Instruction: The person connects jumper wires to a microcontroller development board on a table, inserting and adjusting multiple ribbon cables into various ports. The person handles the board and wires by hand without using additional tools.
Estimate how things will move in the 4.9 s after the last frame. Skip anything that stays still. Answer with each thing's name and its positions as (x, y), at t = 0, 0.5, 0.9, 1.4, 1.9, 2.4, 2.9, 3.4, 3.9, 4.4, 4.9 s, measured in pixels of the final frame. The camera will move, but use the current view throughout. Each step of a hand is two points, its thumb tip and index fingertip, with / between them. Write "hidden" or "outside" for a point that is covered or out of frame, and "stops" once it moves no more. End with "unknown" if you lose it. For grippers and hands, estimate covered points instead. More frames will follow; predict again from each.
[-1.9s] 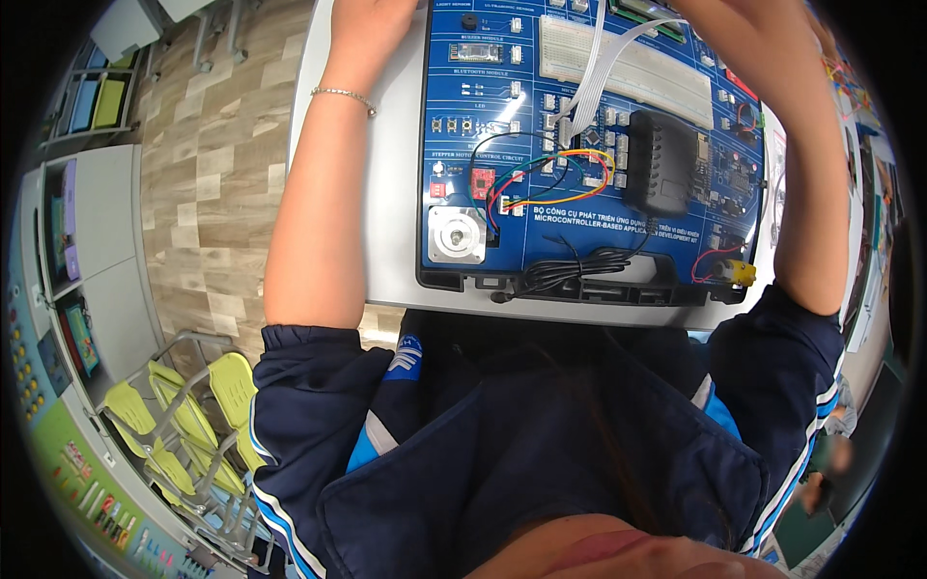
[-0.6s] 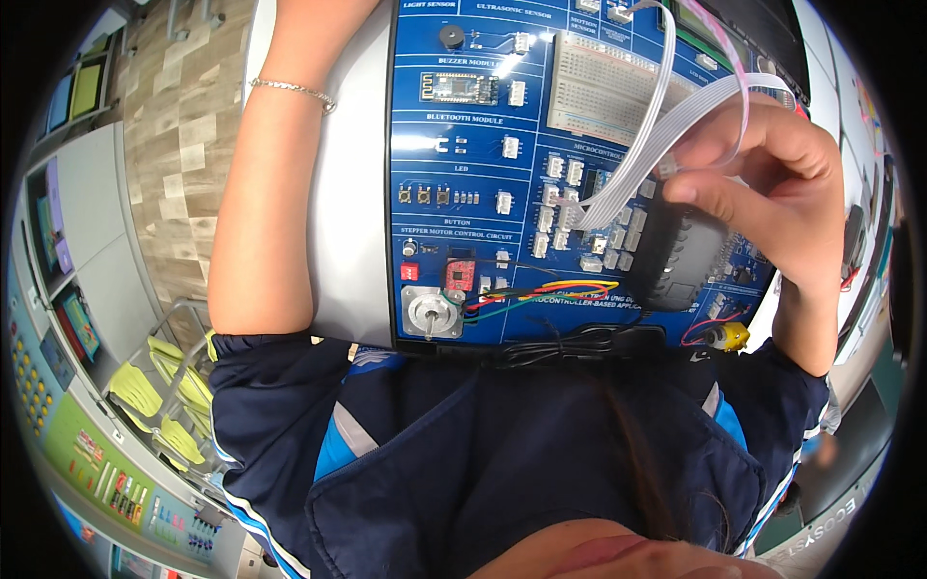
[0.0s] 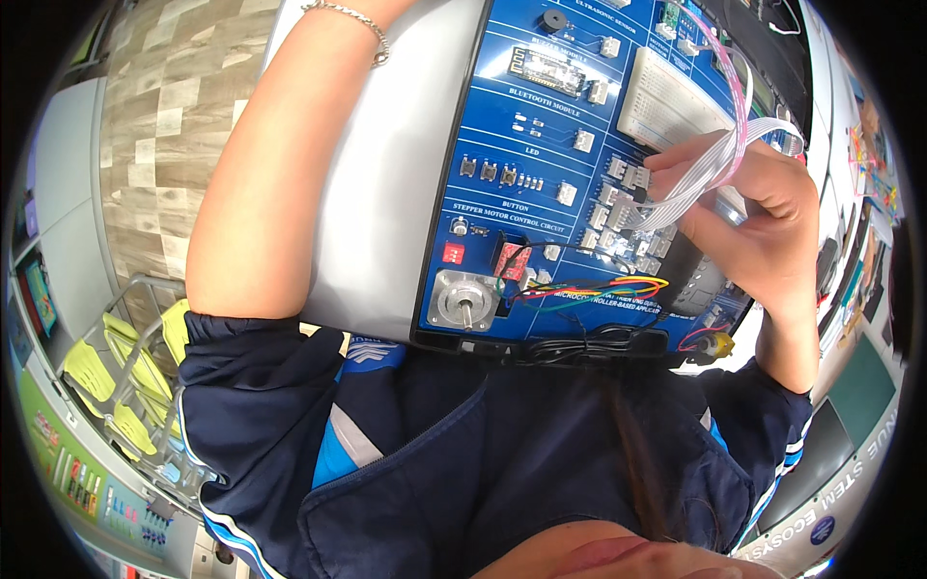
pink-patterned ribbon cable: (736, 87) (731, 68) (718, 78) (716, 71) (711, 87) (716, 116) stops
white ribbon cable with pink underside: hidden hidden hidden hidden hidden (791, 246) (794, 240) (821, 244) (788, 165) (642, 2) (439, 1)
right hand: (694, 210)/(673, 188) (676, 208)/(675, 200) (688, 207)/(666, 179) (675, 194)/(676, 176) (652, 190)/(662, 165) (812, 240)/(812, 234) (785, 248)/(790, 253) (794, 284)/(798, 273) (847, 111)/(824, 66) outside outside

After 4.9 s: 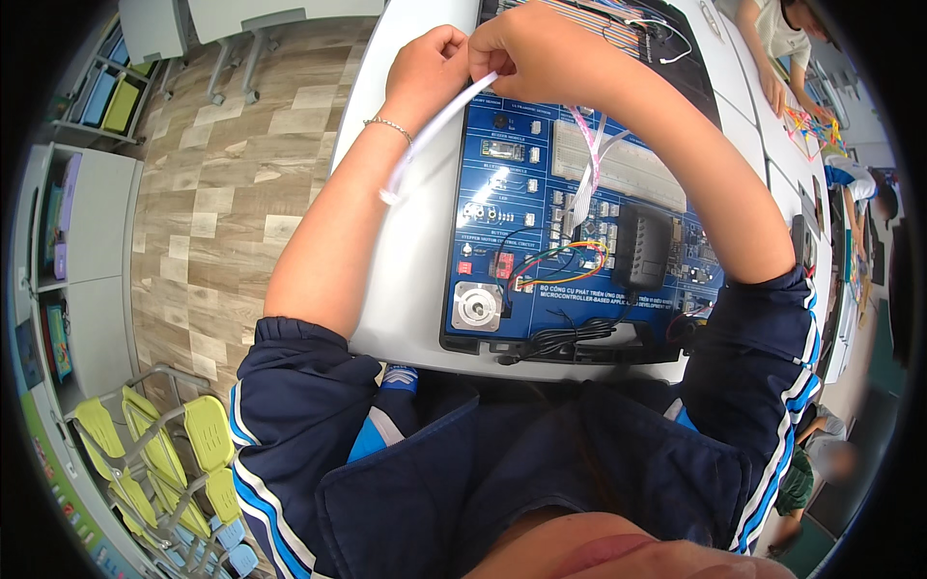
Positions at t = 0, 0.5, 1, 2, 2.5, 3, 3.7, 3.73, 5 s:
white ribbon cable with pink underside: (439, 123) (452, 131) (610, 99) (599, 102) (590, 120) (606, 114) (608, 117) (605, 118) (594, 127)
left hand: (476, 51)/(468, 55) (468, 54)/(461, 48) (468, 39)/(458, 52) (454, 40)/(451, 60) (462, 38)/(461, 58) (467, 37)/(466, 57) stops
right hand: (495, 77)/(483, 69) (497, 76)/(479, 78) (672, 163)/(651, 118) (646, 178)/(634, 138) (631, 207)/(626, 189) (628, 197)/(622, 185) (624, 205)/(609, 182) (625, 212)/(607, 188) (625, 209)/(635, 204)

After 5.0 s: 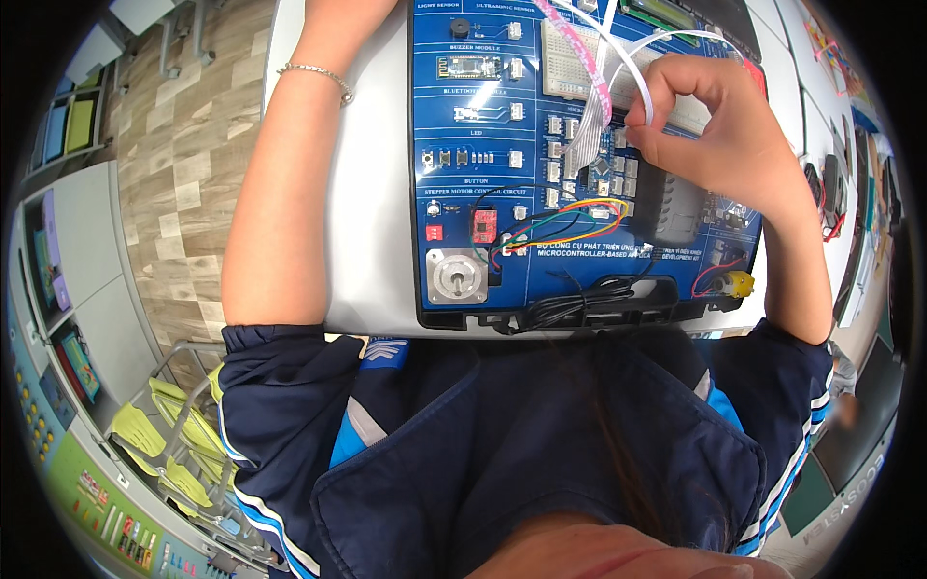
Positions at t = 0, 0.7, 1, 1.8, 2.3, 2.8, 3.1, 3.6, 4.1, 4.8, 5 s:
white ribbon cable with pink underside: (601, 29) (602, 25) (673, 3) (456, 105) (519, 70) (534, 60) (532, 62) (573, 15) (595, 10) (600, 16) (593, 26)
left hand: outside outside outside (488, 9)/(424, 16) outside outside/(465, 7) outside/(465, 11) outside outside stops
right hand: (648, 136)/(661, 132) (638, 143)/(631, 131) (662, 100)/(651, 69) (665, 89)/(659, 61) (587, 72)/(600, 73) (585, 86)/(599, 100) (582, 104)/(590, 103) (626, 59)/(618, 74) (647, 67)/(636, 81) (650, 71)/(657, 87) (645, 105)/(663, 94)

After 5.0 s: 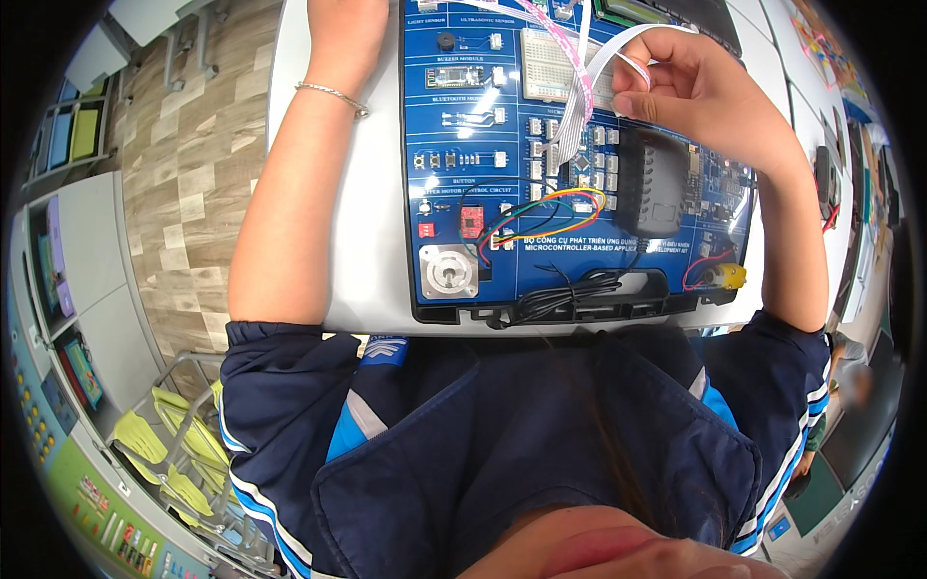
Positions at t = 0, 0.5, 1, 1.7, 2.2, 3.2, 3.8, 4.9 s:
white ribbon cable with pink underside: (568, 32) (572, 36) (554, 44) (537, 61) (524, 64) stops
right hand: (625, 105)/(641, 93) (632, 130)/(630, 98) (619, 138)/(621, 113) (615, 139)/(617, 105) (786, 178)/(791, 170) (787, 138)/(785, 127) outside outside

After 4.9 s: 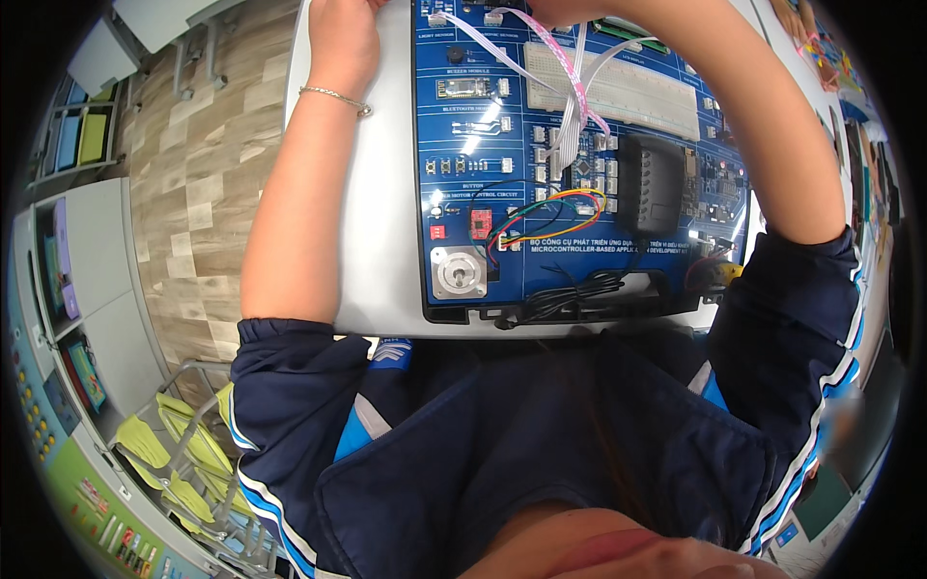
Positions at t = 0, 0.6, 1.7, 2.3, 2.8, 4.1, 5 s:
thin white connector cable: hidden hidden (690, 80) (686, 45) (685, 41) (694, 46) (696, 62)
right hand: (558, 5)/outside outside (689, 192)/(685, 155) (692, 188)/(684, 141) (694, 196)/(684, 150) stops

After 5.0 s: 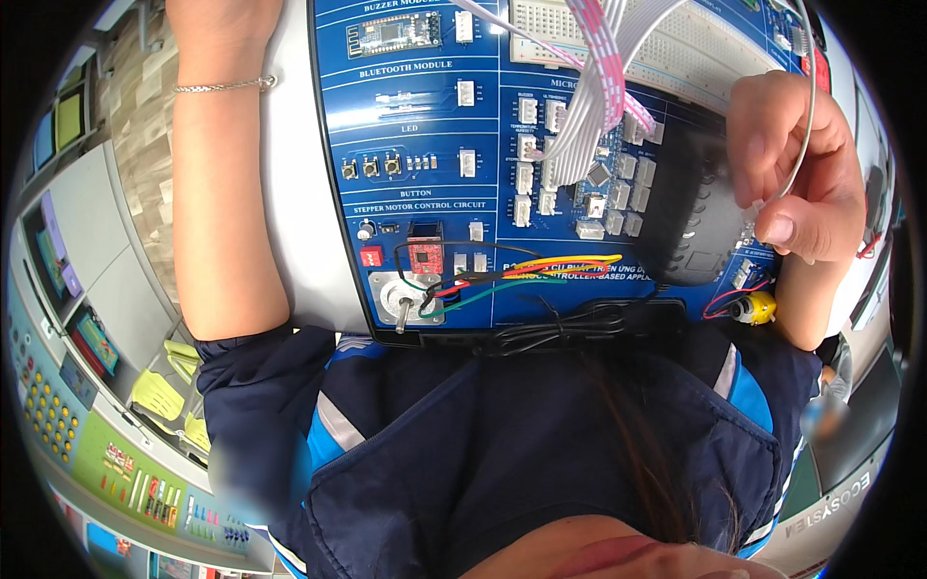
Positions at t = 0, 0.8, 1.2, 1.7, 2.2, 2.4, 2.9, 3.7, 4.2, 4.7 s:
thin white connector cable: (810, 51) (804, 46) (807, 45) (804, 45) (795, 40) (798, 41) (798, 46) (782, 54) (781, 54) (772, 54)
right hand: (754, 253)/(761, 159) (745, 258)/(759, 155) (756, 243)/(759, 149) (760, 237)/(761, 153) (762, 212)/(761, 151) (753, 195)/(751, 162) (738, 191)/(744, 151) (727, 199)/(732, 164) (731, 187)/(735, 150) (726, 179)/(729, 146)

